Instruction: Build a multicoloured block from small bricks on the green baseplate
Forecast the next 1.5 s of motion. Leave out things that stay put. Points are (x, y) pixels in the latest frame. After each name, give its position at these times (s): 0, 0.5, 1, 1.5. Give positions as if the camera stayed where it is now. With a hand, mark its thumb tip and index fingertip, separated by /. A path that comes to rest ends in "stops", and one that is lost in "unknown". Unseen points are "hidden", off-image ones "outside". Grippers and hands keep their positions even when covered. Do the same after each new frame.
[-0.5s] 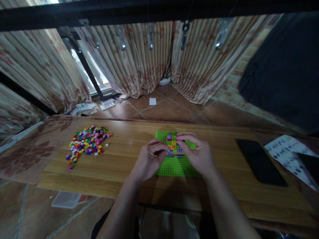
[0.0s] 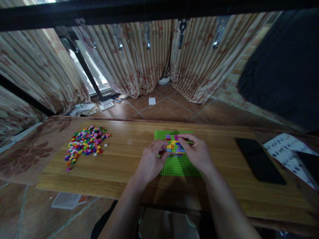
left hand: (168, 152)/(170, 149) (169, 152)/(167, 141) (146, 150)/(146, 144) (150, 159)/(151, 158)
right hand: (179, 139)/(176, 137) (168, 148)/(173, 133) (169, 146)/(174, 132) (185, 132)/(185, 129)

